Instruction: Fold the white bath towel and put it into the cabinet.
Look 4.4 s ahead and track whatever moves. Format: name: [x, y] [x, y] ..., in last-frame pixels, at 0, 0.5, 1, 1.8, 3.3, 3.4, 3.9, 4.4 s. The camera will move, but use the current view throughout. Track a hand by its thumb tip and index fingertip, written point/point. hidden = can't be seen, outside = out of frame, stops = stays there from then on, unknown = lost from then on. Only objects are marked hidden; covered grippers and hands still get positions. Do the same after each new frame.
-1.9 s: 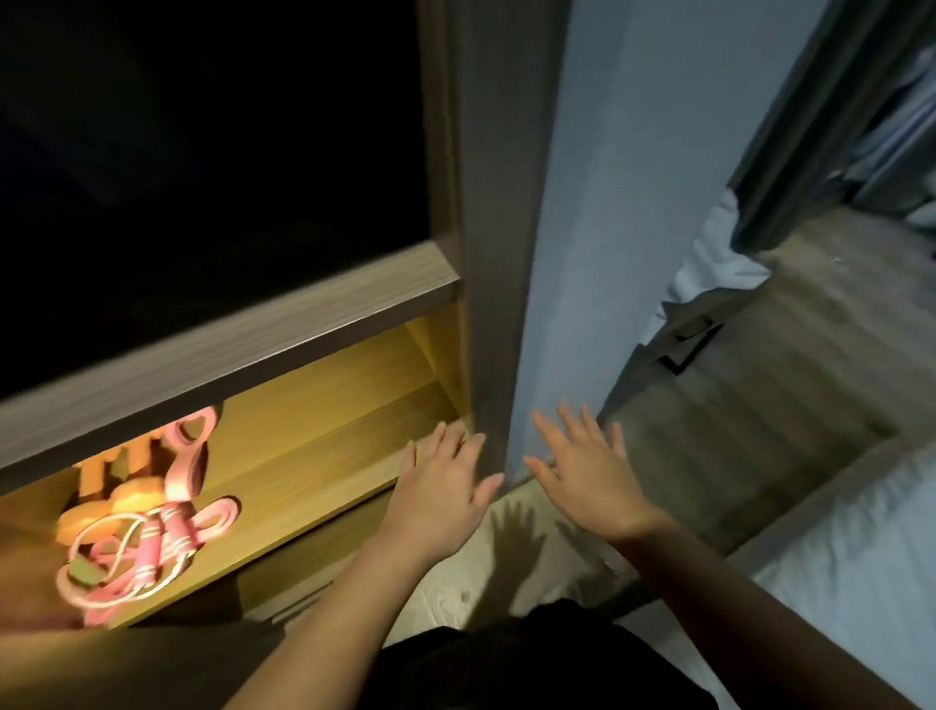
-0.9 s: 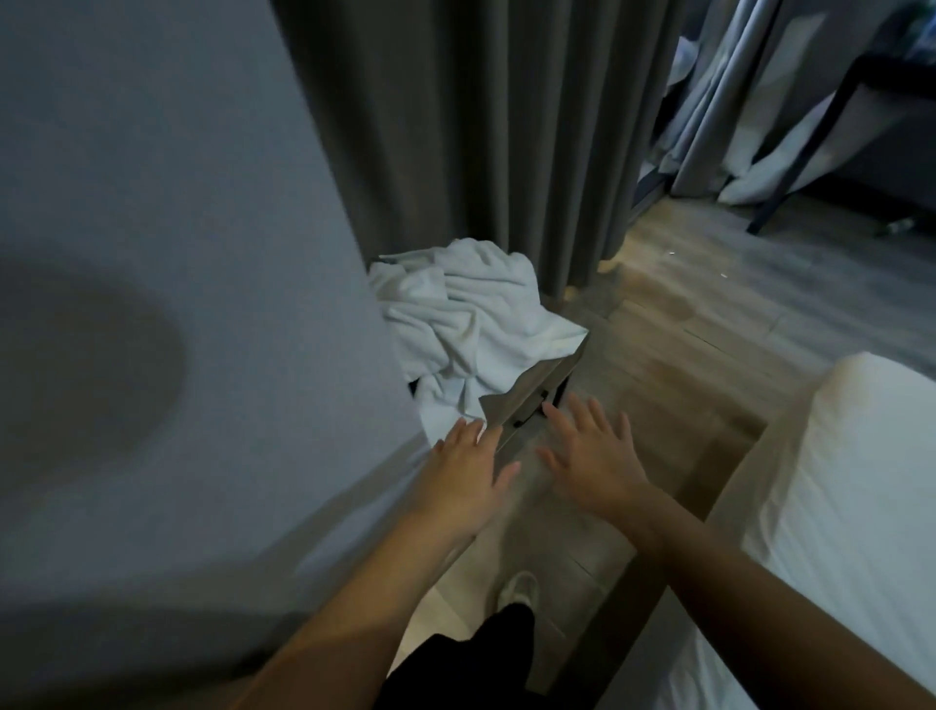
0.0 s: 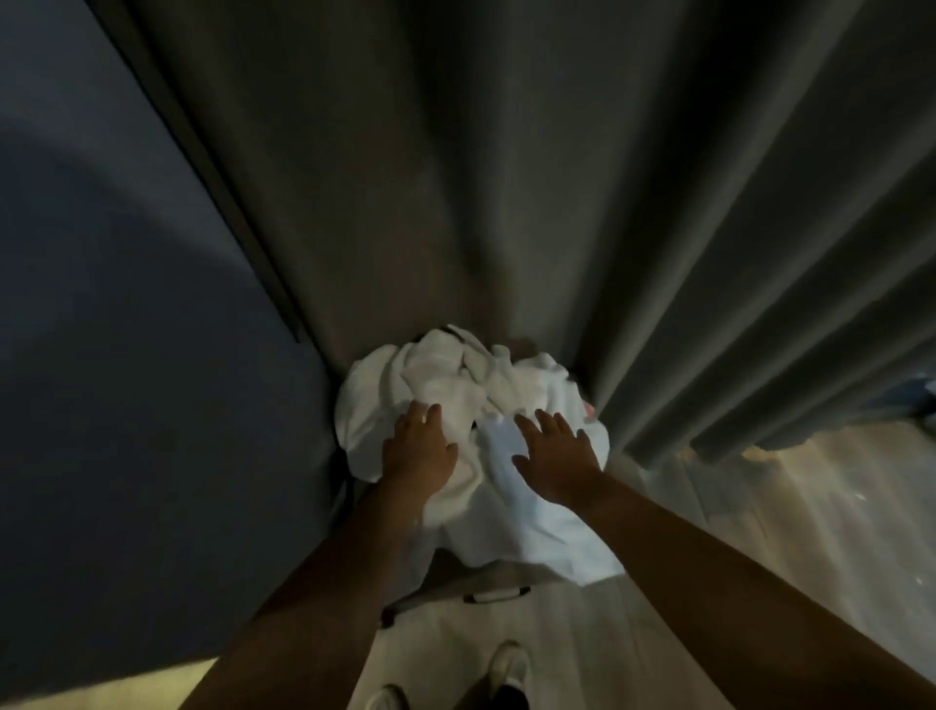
white bath towel with gold logo: [436, 398] [434, 400] [397, 385] [364, 386] [418, 234] [416, 208] [367, 140] [330, 95]
left hand: [455, 440]/[434, 401] [411, 388]/[406, 378] [326, 267]/[340, 261] [169, 100]/[194, 58] [251, 169]/[257, 174] [203, 89]/[203, 89] outside unknown
right hand: [511, 451]/[519, 409] [508, 392]/[500, 379] [432, 417]/[454, 329] [370, 393]/[348, 247] outside outside outside unknown

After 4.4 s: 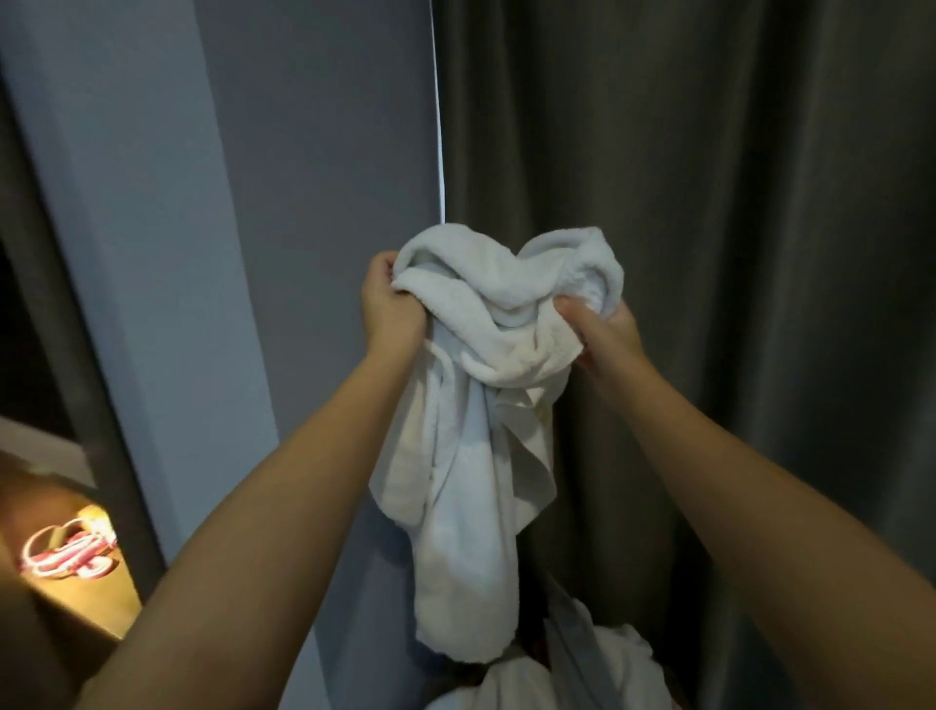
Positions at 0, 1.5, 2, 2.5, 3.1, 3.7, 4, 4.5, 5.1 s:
white bath towel with gold logo: [475, 395] outside outside outside outside outside outside outside outside
right hand: [555, 302]/[563, 283] outside/[14, 526] outside outside outside/[7, 558] outside outside outside outside

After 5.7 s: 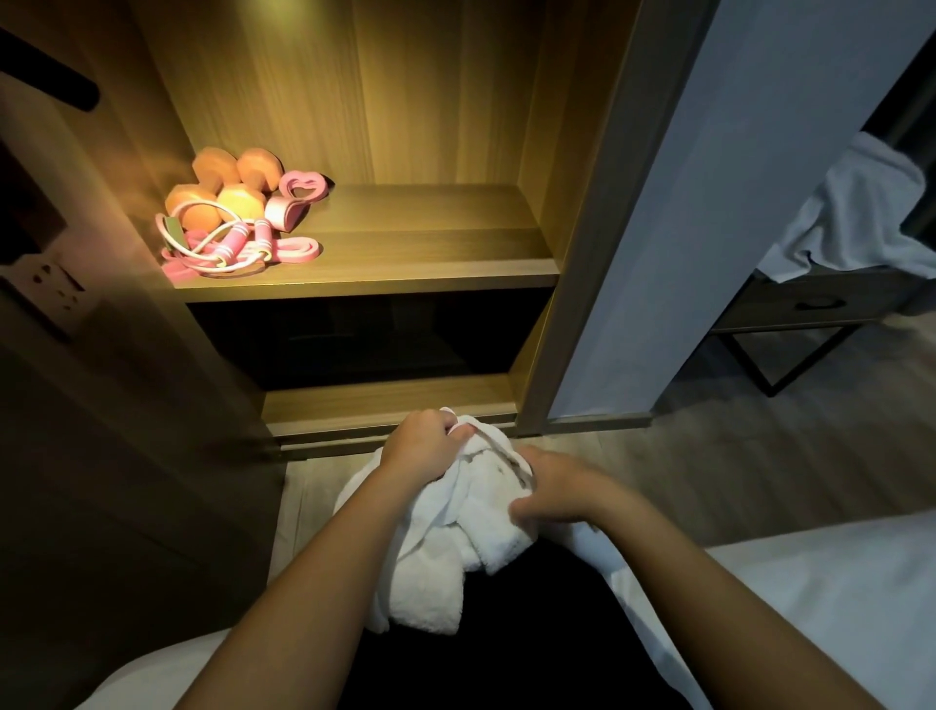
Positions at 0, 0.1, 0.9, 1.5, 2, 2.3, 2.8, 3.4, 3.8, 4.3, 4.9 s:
white bath towel with gold logo: [461, 520] [459, 519] [475, 479] [465, 456] [469, 474] [458, 465] [451, 462] [462, 461] [458, 443] [462, 377] [468, 329]
left hand: [466, 420]/[454, 448] [464, 420]/[449, 449] [489, 356]/[489, 360] [446, 319]/[438, 333] [504, 335]/[506, 338] [441, 347]/[440, 346] [449, 316]/[452, 333] [396, 362]/[397, 370] [438, 303]/[453, 307] [345, 255]/[360, 239] [409, 64]/[427, 76]
right hand: [509, 508]/[508, 464] [520, 498]/[508, 463] [537, 388]/[529, 362] [544, 350]/[554, 350] [502, 359]/[489, 332] [544, 332]/[547, 336] [488, 362]/[484, 305] [535, 340]/[531, 349] [467, 348]/[454, 317] [559, 222]/[553, 229] [522, 181]/[541, 98]

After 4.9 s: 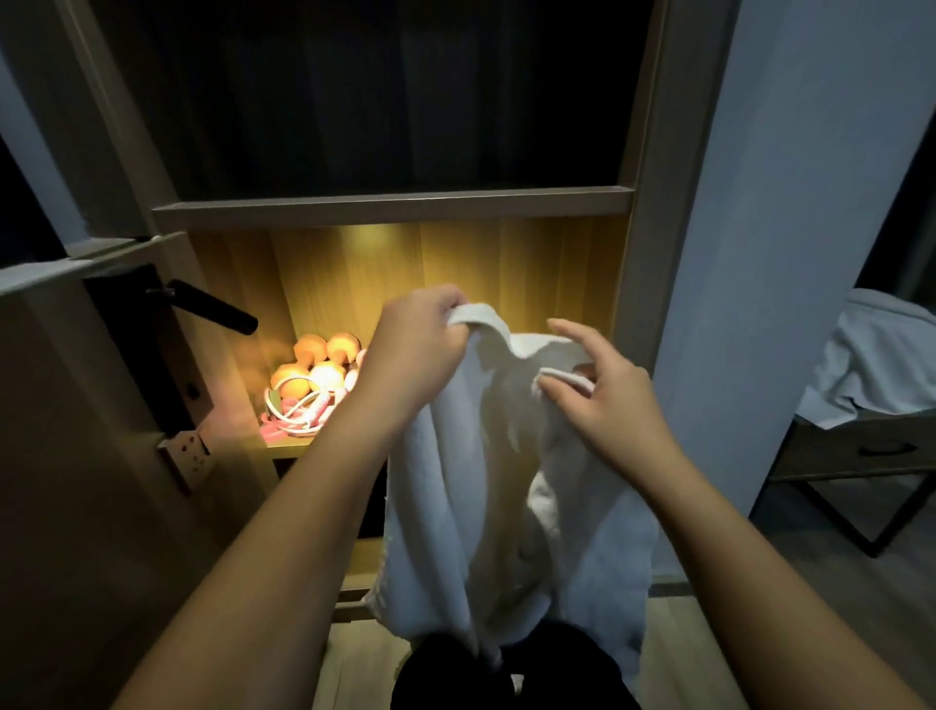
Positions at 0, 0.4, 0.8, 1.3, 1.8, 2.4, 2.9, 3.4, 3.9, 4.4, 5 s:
white bath towel with gold logo: [505, 490] [506, 521] [510, 512] [496, 514] [474, 514] [507, 507] [507, 505] [511, 515] [508, 487] [496, 393] [506, 556]
left hand: [460, 314]/[472, 321] [479, 369]/[483, 377] [398, 421]/[397, 415] [482, 359]/[472, 381] [417, 362]/[412, 390] [403, 399]/[417, 396] [447, 364]/[449, 382] [431, 397]/[446, 391] [376, 331]/[373, 332] [303, 36]/[334, 39] [459, 309]/[482, 318]
right hand: [540, 378]/[548, 325] [531, 384]/[531, 395] [594, 370]/[591, 384] [503, 416]/[508, 357] [524, 415]/[532, 373] [594, 361]/[591, 369] [545, 403]/[542, 364] [571, 379]/[557, 382] [602, 362]/[588, 373] [600, 126]/[577, 127] [552, 324]/[536, 314]

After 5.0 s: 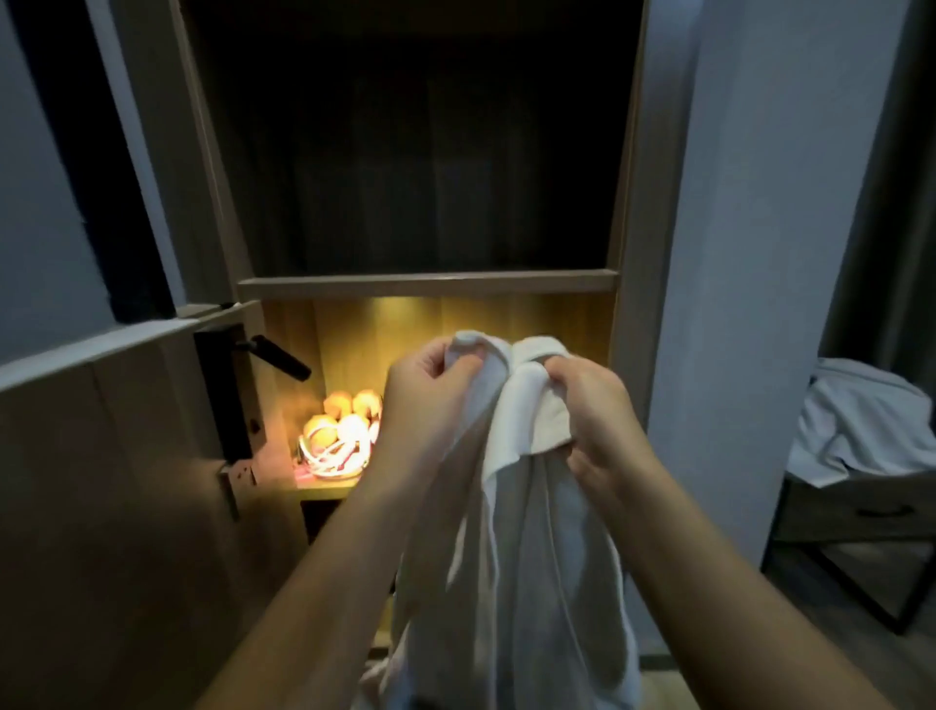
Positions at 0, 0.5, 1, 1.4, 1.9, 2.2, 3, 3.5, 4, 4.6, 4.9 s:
white bath towel with gold logo: [512, 527] [519, 628] [512, 610] [512, 601] [510, 605] [517, 615] [516, 614] [514, 610] [516, 608] [516, 623] [528, 619]
left hand: [481, 349]/[496, 354] [476, 528]/[490, 540] [470, 544]/[487, 542] [488, 541]/[500, 537] [489, 540]/[507, 546] [507, 548]/[523, 545] [491, 538]/[505, 541] [487, 520]/[495, 525] [505, 531]/[511, 526] [506, 544]/[514, 537] [516, 522]/[513, 519]
right hand: [544, 364]/[533, 358] [543, 548]/[520, 527] [526, 538]/[515, 548] [506, 543]/[504, 550] [512, 543]/[511, 546] [517, 545]/[521, 546] [533, 546]/[533, 544] [524, 532]/[525, 533] [521, 533]/[519, 535] [515, 542]/[522, 541] [522, 514]/[523, 514]

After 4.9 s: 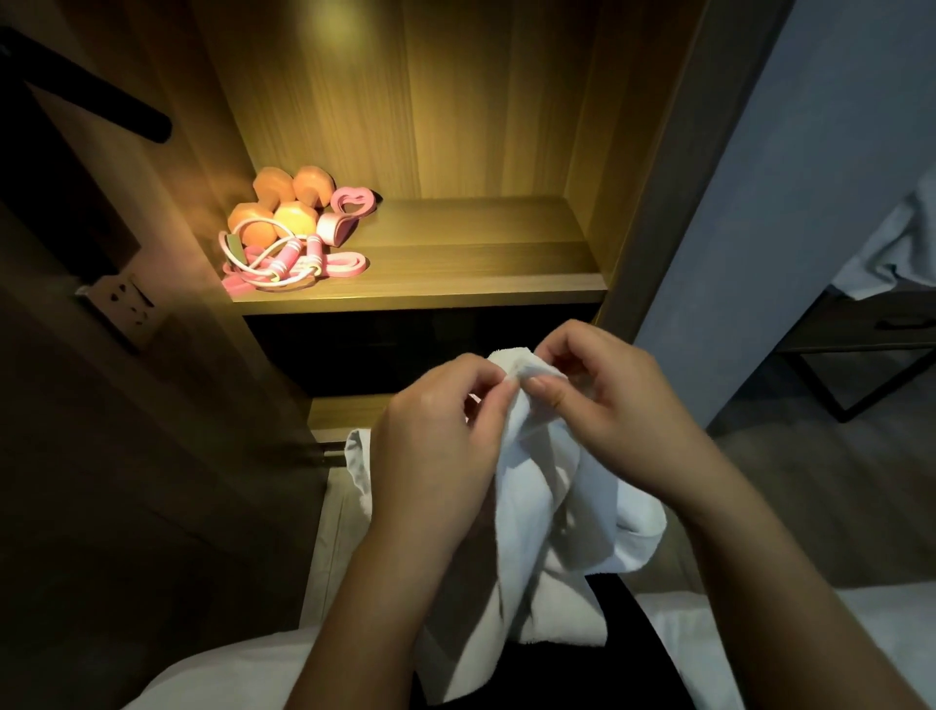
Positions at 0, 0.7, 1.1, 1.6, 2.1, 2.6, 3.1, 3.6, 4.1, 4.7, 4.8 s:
white bath towel with gold logo: [526, 520] [557, 488] [570, 436] [549, 380] [558, 368] [577, 343] [615, 366] [615, 360] [578, 346] [561, 306] [543, 294]
left hand: [514, 384]/[510, 378] [532, 339]/[520, 343] [503, 345]/[480, 377] [455, 254]/[452, 264] [433, 264]/[426, 262] [443, 290]/[435, 296] [584, 228]/[609, 195] [586, 266]/[595, 257] [529, 232]/[518, 229] [408, 132]/[409, 155] [413, 107]/[402, 139]
right hand: [525, 374]/[526, 373] [548, 263]/[545, 270] [632, 144]/[625, 155] [744, 74]/[726, 83] [721, 24]/[715, 19] outside [653, 42]/[631, 69] [682, 27]/[646, 55] outside/[738, 3] outside outside

